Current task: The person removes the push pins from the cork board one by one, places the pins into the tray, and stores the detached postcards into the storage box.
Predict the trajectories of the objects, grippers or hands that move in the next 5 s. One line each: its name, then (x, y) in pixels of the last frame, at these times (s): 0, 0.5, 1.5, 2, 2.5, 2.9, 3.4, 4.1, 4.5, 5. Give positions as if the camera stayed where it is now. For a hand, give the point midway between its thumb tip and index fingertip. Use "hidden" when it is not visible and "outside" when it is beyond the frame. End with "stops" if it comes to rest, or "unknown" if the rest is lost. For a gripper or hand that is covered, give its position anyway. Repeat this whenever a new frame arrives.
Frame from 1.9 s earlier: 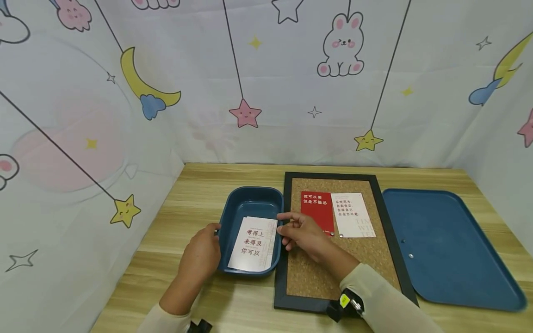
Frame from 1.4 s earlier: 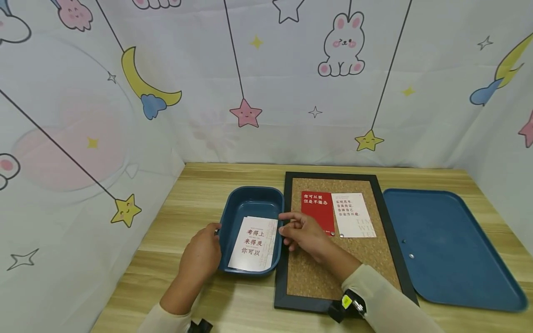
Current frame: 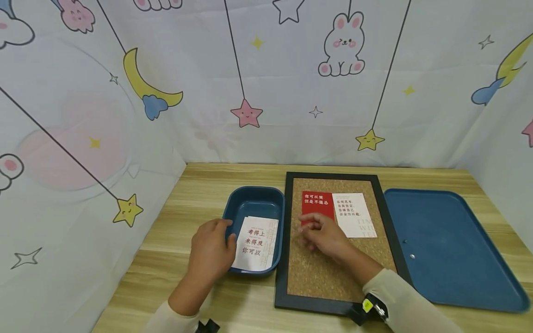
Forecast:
left hand: (228, 228) (251, 234) (284, 243) (290, 247) (297, 250) (300, 250) stops
right hand: (294, 224) (300, 225) (311, 222) (317, 220) (322, 222) (323, 227) (323, 229) stops

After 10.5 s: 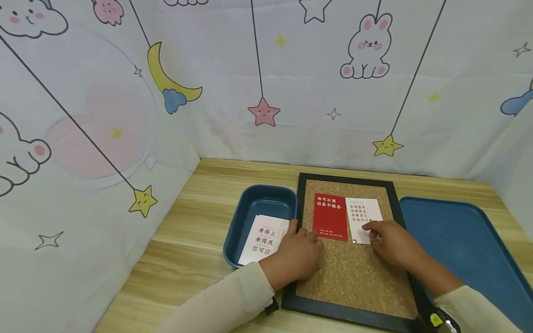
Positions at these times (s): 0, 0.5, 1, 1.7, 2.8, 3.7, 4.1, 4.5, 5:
right hand: (361, 233) (367, 235) (374, 236) (380, 236) (392, 239) (398, 240) (387, 239) (369, 235) (349, 235)

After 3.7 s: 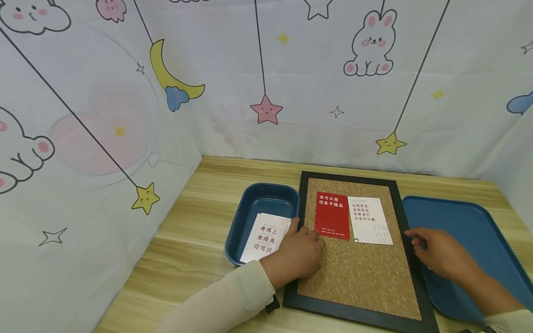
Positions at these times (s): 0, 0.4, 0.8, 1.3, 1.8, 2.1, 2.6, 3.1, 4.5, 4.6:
right hand: (401, 239) (390, 238) (371, 234) (352, 234) (344, 236) (342, 237) (342, 234) (338, 230) stops

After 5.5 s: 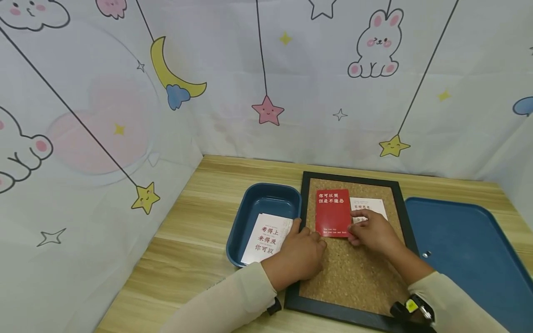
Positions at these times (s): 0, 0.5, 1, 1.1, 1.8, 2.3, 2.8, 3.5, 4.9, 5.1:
red postcard with white text: (333, 214) (334, 213) (335, 210) (336, 209) (336, 211) (333, 214) (329, 217) (326, 220) (320, 222) (319, 222)
left hand: (316, 256) (317, 255) (317, 245) (317, 244) (309, 236) (301, 236) (296, 236) (289, 234) (275, 230) (273, 229)
right hand: (344, 220) (345, 220) (348, 218) (348, 218) (348, 221) (345, 224) (342, 227) (339, 230) (334, 231) (333, 231)

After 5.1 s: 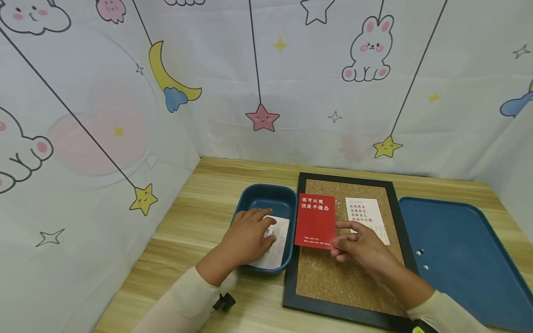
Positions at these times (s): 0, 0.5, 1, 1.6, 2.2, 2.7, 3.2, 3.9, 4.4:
red postcard with white text: (316, 221) (313, 221) (312, 220) (310, 220) (307, 221) (306, 221) (305, 221) (302, 222) (300, 223)
left hand: (271, 229) (267, 227) (264, 225) (260, 225) (257, 224) (253, 221) (251, 220) (242, 213) (235, 213)
right hand: (329, 230) (327, 230) (325, 230) (323, 230) (321, 231) (319, 231) (317, 230) (314, 231) (313, 232)

